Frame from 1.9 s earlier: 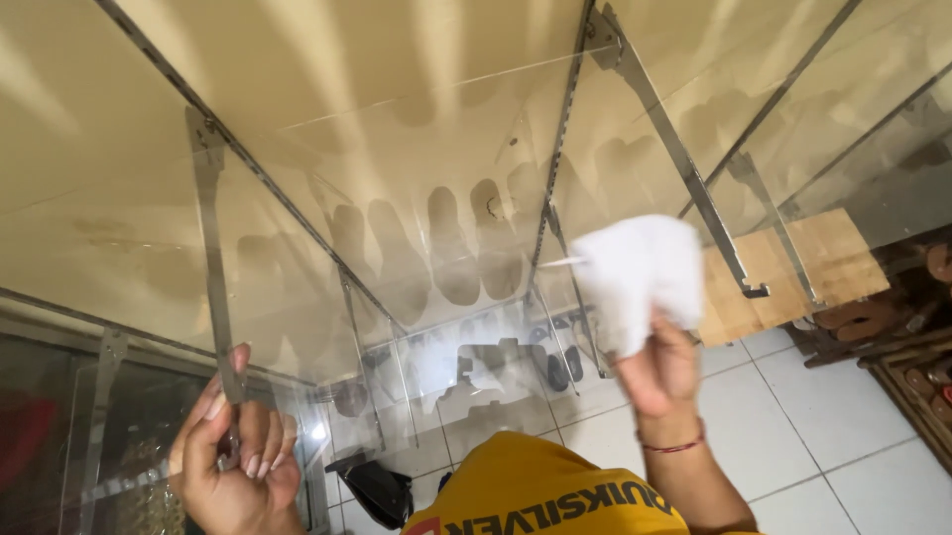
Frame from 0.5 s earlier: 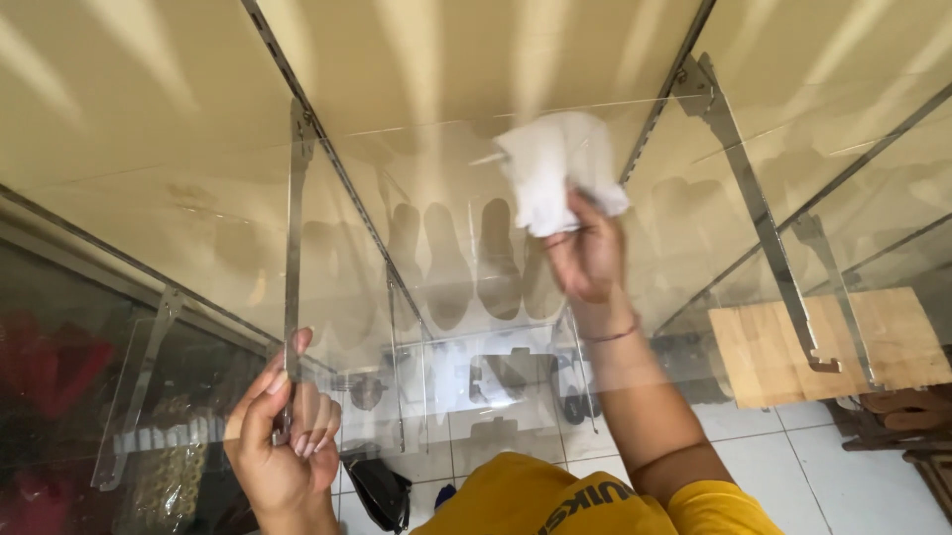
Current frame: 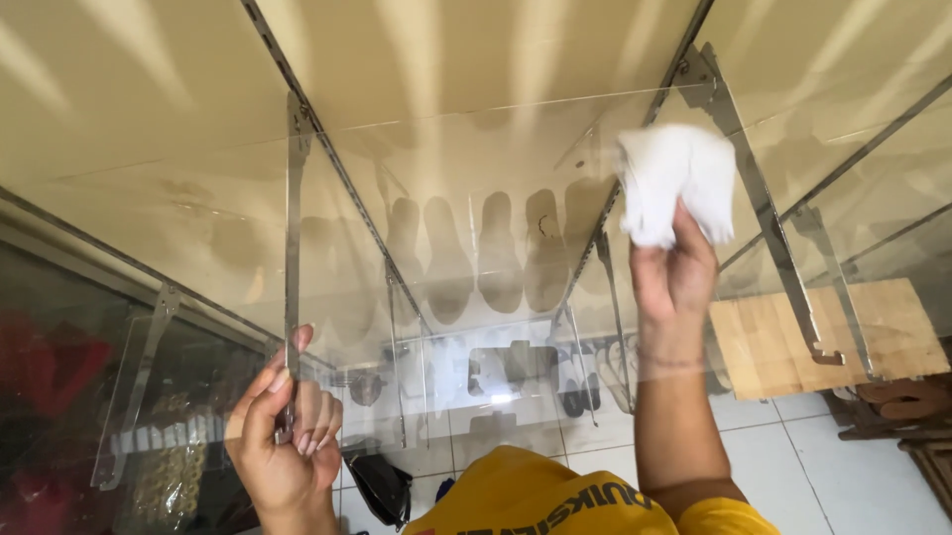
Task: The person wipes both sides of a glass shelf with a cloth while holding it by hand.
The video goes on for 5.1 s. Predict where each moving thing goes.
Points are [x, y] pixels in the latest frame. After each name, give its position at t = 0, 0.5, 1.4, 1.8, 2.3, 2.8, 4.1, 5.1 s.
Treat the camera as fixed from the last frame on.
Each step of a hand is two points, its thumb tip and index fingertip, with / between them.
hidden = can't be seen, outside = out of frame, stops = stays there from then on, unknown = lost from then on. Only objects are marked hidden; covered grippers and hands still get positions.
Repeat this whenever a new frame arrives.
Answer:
white cleaning cloth: [677, 180] [729, 299] [620, 152] [469, 242] [654, 283] [582, 324] [492, 361] [422, 369]
left hand: [276, 383]/[308, 336] [268, 385]/[299, 332] [292, 382]/[314, 336] [295, 380]/[315, 334] [293, 388]/[312, 338] [298, 388]/[313, 339] [318, 382]/[332, 332] [331, 370]/[333, 317]
right hand: [682, 207]/[674, 178] [739, 330]/[730, 285] [630, 181]/[633, 142] [486, 274]/[484, 230] [650, 319]/[655, 269] [596, 359]/[591, 295] [496, 406]/[508, 330] [423, 393]/[421, 331]

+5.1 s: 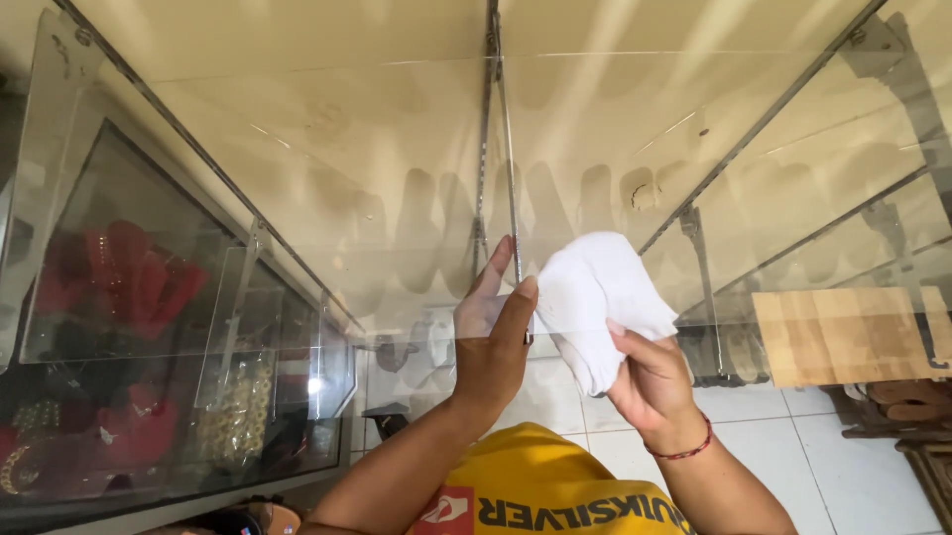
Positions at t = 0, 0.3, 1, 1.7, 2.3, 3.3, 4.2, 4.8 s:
white cleaning cloth: [601, 303] [570, 224] [609, 243] [583, 137] [659, 94] [746, 282] [575, 265] [572, 165]
left hand: [531, 289]/[510, 243] [535, 290]/[515, 245] [531, 291]/[520, 246] [529, 290]/[518, 245] [527, 293]/[515, 249] [526, 300]/[516, 255] stops
right hand: [608, 323]/[595, 268] [576, 253]/[567, 210] [610, 280]/[621, 224] [594, 167]/[590, 129] [656, 123]/[657, 86] [741, 319]/[751, 268] [580, 298]/[576, 249] [586, 196]/[582, 167]

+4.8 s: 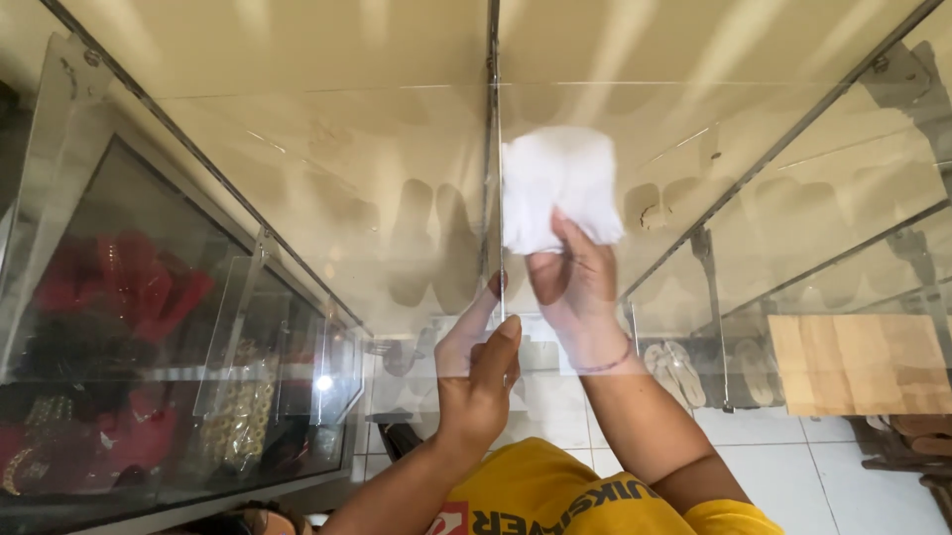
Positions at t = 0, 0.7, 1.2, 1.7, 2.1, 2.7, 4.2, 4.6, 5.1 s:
white cleaning cloth: [559, 186] [593, 136] [721, 172] [572, 322] [793, 321] [748, 342] [811, 158] [894, 237] [899, 284]
left hand: [511, 326]/[503, 278] [502, 323]/[495, 272] [503, 316]/[498, 271] [513, 331]/[508, 281] [503, 336]/[496, 285] [485, 338]/[485, 293] [493, 344]/[492, 298] [488, 346]/[489, 299] [486, 355]/[489, 309]
right hand: [572, 217]/[570, 188] [601, 166]/[606, 129] [715, 200]/[728, 165] [588, 349]/[573, 305] [771, 357]/[784, 293] [753, 383]/[762, 323] [813, 191]/[818, 152] [891, 268]/[893, 225] [897, 322]/[884, 274]

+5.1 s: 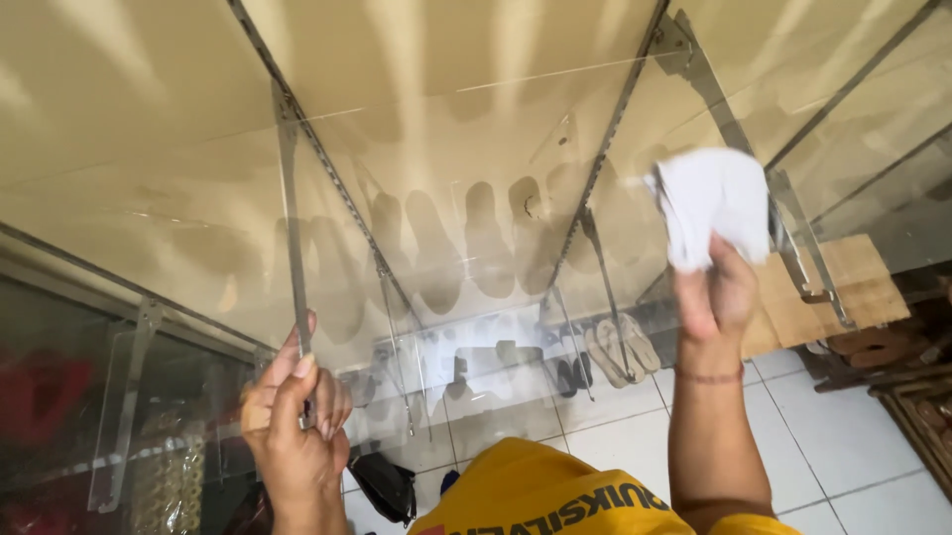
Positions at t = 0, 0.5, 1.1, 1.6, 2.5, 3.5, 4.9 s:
white cleaning cloth: [712, 202] [556, 131] [745, 276] [571, 301] [519, 433] [302, 254] [500, 239]
left hand: [307, 363]/[315, 318] [308, 361]/[314, 316] [309, 355]/[317, 310] [321, 360]/[323, 311] [337, 355]/[332, 304] [301, 339]/[346, 317] [318, 342]/[322, 286]
right hand: [716, 238]/[702, 196] [573, 161]/[562, 127] [750, 312]/[743, 263] [584, 339]/[588, 272] [544, 451]/[525, 396] [355, 291]/[263, 288] [534, 269]/[471, 243]

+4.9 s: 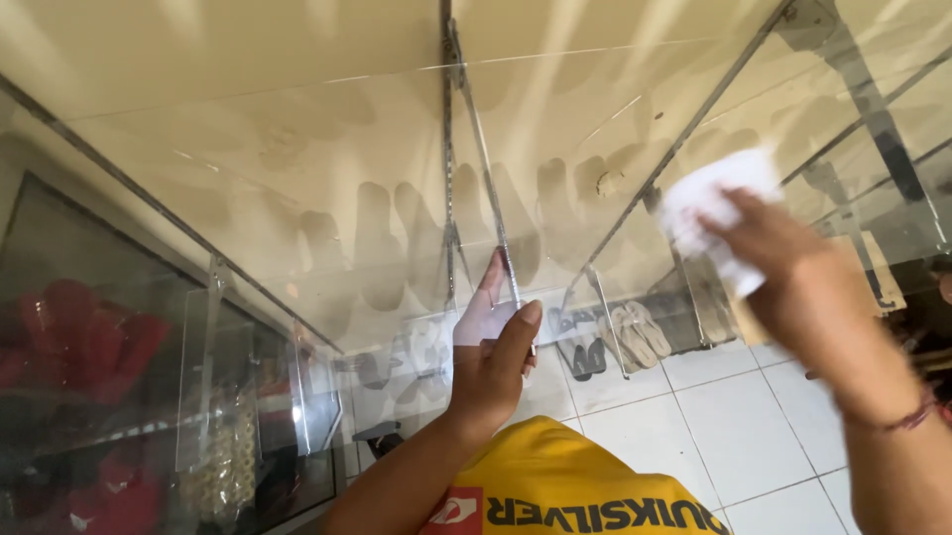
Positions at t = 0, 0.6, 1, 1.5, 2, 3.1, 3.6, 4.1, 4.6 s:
white cleaning cloth: [723, 215] [589, 134] [494, 175] [538, 259] [690, 255] [906, 128] [731, 120] [838, 253] [889, 69]
left hand: [532, 310]/[502, 256] [530, 312]/[498, 254] [528, 314]/[499, 257] [518, 317]/[502, 277] [518, 314]/[490, 258] [505, 336]/[492, 277] [495, 334]/[485, 275] [488, 328]/[479, 267] [492, 341]/[487, 277]
right hand: [752, 247]/[694, 218] [629, 155]/[555, 132] [535, 192]/[469, 184] [599, 297]/[523, 257] [700, 307]/[660, 257] [898, 153]/[868, 117] [760, 142]/[702, 114] [897, 281]/[816, 237] [924, 113]/[867, 69]

